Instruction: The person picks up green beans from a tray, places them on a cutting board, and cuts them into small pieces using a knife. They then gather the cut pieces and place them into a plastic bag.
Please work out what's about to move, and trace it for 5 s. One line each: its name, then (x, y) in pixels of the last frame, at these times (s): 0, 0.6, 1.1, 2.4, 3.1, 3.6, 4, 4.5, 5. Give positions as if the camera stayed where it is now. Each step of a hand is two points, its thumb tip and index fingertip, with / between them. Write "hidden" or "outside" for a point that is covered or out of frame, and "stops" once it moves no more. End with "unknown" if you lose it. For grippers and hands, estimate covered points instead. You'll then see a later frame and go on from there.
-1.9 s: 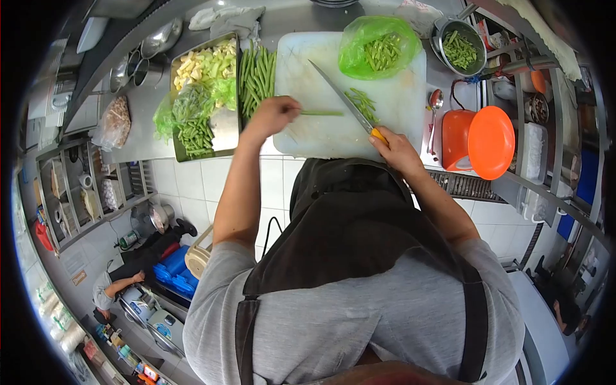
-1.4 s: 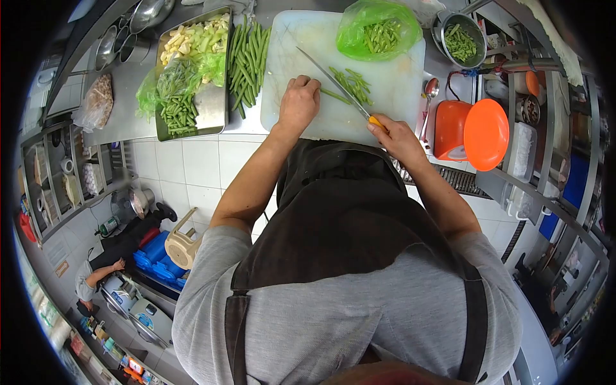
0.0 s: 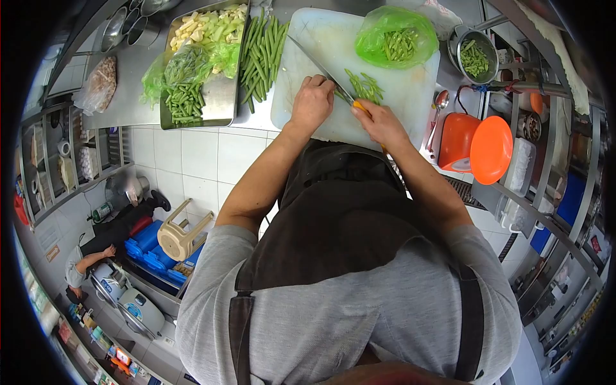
yellow-handled knife: (335, 85) (349, 82) (343, 80) (353, 84) (356, 81) (357, 93) (357, 106) (350, 90) (342, 89)
green bean: hidden hidden hidden hidden (321, 83) (345, 101) (343, 101) (340, 100) (338, 98)
left hand: (328, 91)/(332, 88) (332, 92)/(335, 88) (334, 92)/(337, 90) (221, 73)/(218, 67) (295, 86)/(299, 80) (324, 96)/(327, 90) stops
right hand: (353, 111)/(356, 108) (371, 117)/(374, 113) (362, 113)/(363, 108) (378, 123)/(378, 120) (378, 121)/(375, 123) (380, 131)/(381, 123) (388, 143)/(390, 135) (377, 125)/(379, 117) (367, 121)/(369, 117)

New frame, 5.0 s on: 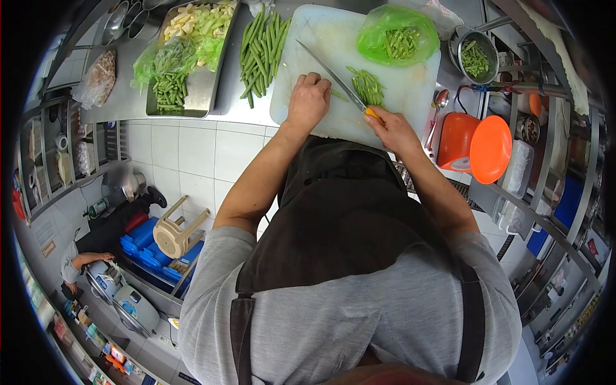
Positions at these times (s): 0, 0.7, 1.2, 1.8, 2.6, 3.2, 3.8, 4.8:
yellow-handled knife: (342, 85) (328, 81) (340, 79) (337, 80) (330, 95) (353, 83) (357, 104) (332, 88)
left hand: (325, 90)/(328, 86) (324, 91)/(328, 87) (325, 91)/(327, 88) (328, 92)/(331, 90) (246, 46)/(240, 44) (311, 95)/(314, 90) (330, 99)/(333, 94) (328, 102)/(332, 97)
right hand: (367, 117)/(369, 114) (346, 106)/(348, 103) (360, 111)/(362, 108) (361, 112)/(362, 106) (361, 127)/(364, 121) (376, 120)/(378, 115) (386, 142)/(387, 136) (358, 121)/(359, 115)

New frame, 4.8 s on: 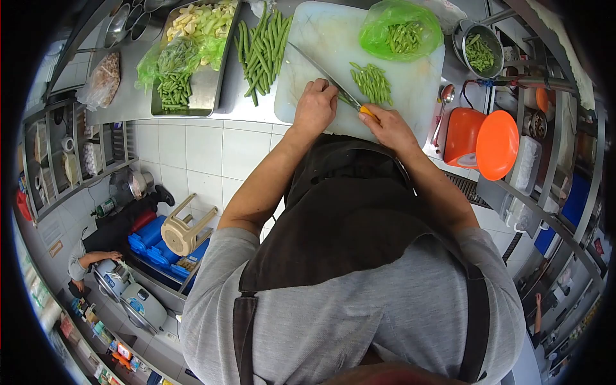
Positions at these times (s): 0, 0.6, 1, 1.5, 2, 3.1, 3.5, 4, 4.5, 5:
yellow-handled knife: (335, 84) (329, 81) (356, 87) (343, 81) (343, 79) (355, 83) (358, 82) (360, 95) (348, 89) (340, 85)
green bean: hidden hidden hidden hidden hidden (240, 34) (345, 94) (351, 99) (348, 97) (344, 93)
left hand: (331, 98)/(335, 93) (323, 92)/(325, 84) (333, 95)/(337, 91) (335, 96)/(340, 91) (334, 95)/(338, 91) (237, 48)/(233, 46) (323, 91)/(328, 82) (335, 94)/(338, 90) stops
right hand: (362, 117)/(364, 111) (353, 108)/(355, 104) (380, 121)/(382, 114) (368, 114)/(370, 105) (368, 111)/(368, 105) (382, 120)/(384, 115) (382, 117)/(380, 117) (390, 134)/(392, 128) (372, 124)/(374, 117) (366, 118)/(368, 111)

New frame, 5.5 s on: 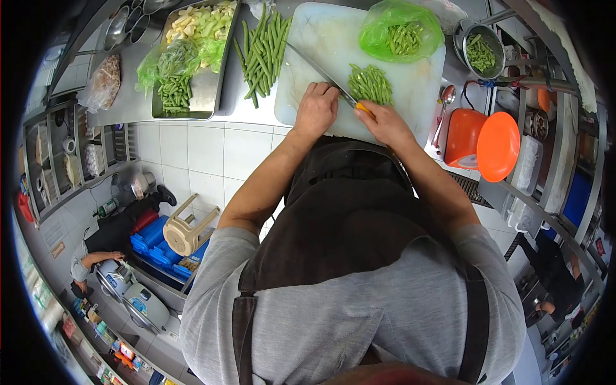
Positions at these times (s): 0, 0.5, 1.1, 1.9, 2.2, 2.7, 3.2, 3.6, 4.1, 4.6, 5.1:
yellow-handled knife: (332, 82) (336, 84) (336, 81) (330, 80) (336, 70) (349, 85) (353, 82) (356, 92) (350, 98) (338, 91) (330, 80)
green bean: hidden hidden hidden hidden hidden hidden (333, 91) (347, 97) (344, 97) (341, 98) (339, 94)
left hand: (333, 98)/(337, 94) (326, 92)/(328, 87) (333, 97)/(338, 93) (335, 97)/(337, 94) (291, 72)/(292, 67) (239, 65)/(236, 68) (308, 90)/(309, 84) (330, 96)/(332, 89) stops
right hand: (356, 110)/(358, 106) (361, 113)/(363, 106) (363, 112)/(365, 104) (351, 106)/(354, 100) (363, 109)/(365, 102) (378, 123)/(380, 117) (379, 120)/(377, 121) (381, 126)/(383, 120) (376, 132)/(378, 126) (362, 124)/(364, 118) (347, 107)/(352, 107)

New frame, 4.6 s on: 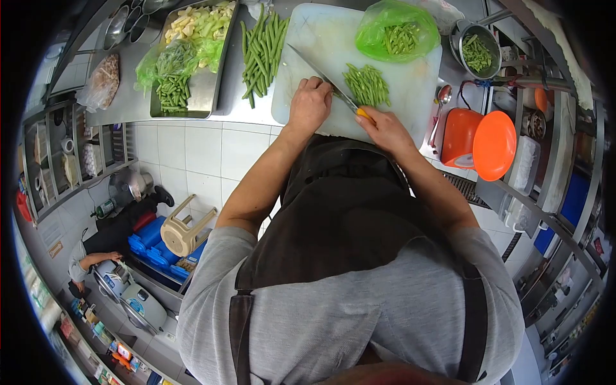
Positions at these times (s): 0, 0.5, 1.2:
yellow-handled knife: (334, 87) (327, 76) (349, 85)
right hand: (358, 119)/(361, 114) (343, 102)/(348, 103) (375, 117)/(378, 107)

